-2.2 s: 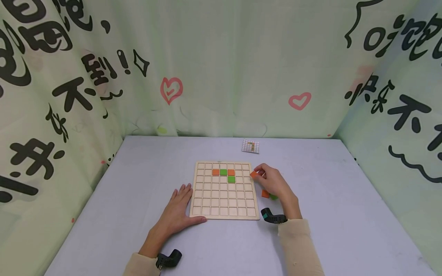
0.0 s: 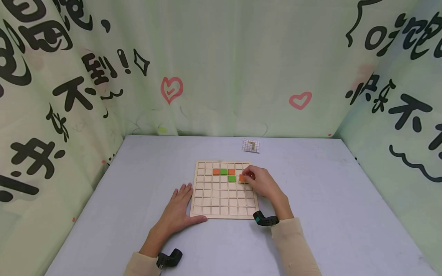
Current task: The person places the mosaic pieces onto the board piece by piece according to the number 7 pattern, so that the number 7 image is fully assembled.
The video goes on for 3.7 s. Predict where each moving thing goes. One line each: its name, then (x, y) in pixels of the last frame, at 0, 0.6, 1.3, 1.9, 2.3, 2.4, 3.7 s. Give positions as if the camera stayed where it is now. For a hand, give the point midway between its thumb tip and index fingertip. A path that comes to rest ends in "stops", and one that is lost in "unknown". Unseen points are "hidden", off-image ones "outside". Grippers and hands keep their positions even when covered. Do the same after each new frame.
orange square mosaic tile: (242, 179) (238, 179) (233, 183) stops
right hand: (248, 175) (244, 176) (239, 180) (238, 181) stops

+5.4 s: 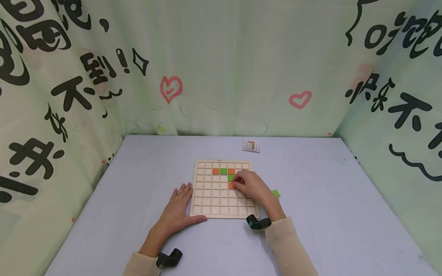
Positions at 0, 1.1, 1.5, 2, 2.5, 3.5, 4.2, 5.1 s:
right hand: (238, 182) (242, 180) (243, 179) (246, 179) (250, 180) (261, 177) (266, 178) (273, 188)

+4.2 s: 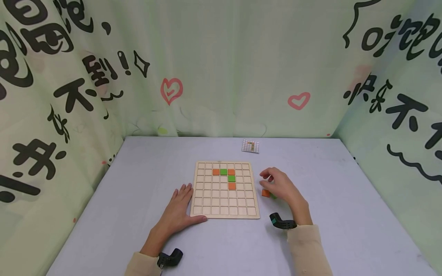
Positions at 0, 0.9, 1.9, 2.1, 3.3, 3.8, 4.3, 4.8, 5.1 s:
green square mosaic tile: (274, 195) (274, 195) (275, 191) (275, 190) (275, 186) (271, 184) (267, 182) (263, 182) (262, 181)
right hand: (265, 178) (272, 187) (275, 190) (276, 190) (277, 187) (275, 184) (271, 183) (268, 182) (266, 182)

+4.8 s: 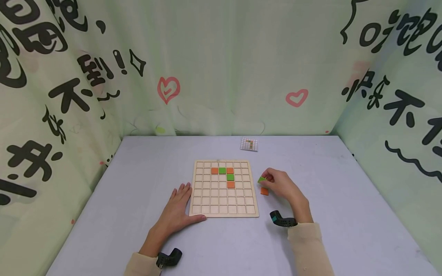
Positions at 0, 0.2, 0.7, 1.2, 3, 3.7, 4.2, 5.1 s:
green square mosaic tile: (262, 180) (260, 179) (256, 180) (251, 182) (233, 191) stops
right hand: (266, 180) (265, 180) (261, 179) (257, 180) (239, 188) (237, 189) stops

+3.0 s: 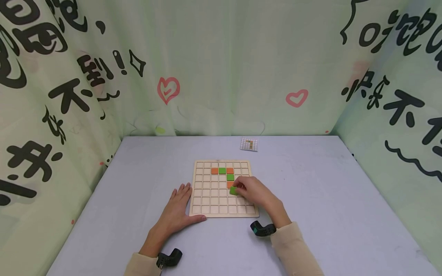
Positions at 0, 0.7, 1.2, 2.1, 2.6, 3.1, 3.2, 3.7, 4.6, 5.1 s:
right hand: (239, 188) (237, 190) (237, 190) (236, 191) (237, 189) (240, 187) (241, 186) (246, 183) (259, 177) (264, 178)

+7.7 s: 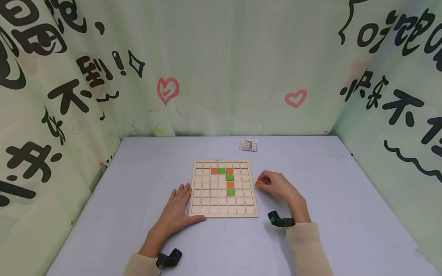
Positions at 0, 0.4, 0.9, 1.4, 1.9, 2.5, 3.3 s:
orange square mosaic tile: (259, 182) (252, 183) (244, 187) (237, 190) (233, 196) (232, 201) (231, 201)
right hand: (263, 184) (256, 184) (248, 186) (243, 189) (239, 194) (237, 198) (237, 199)

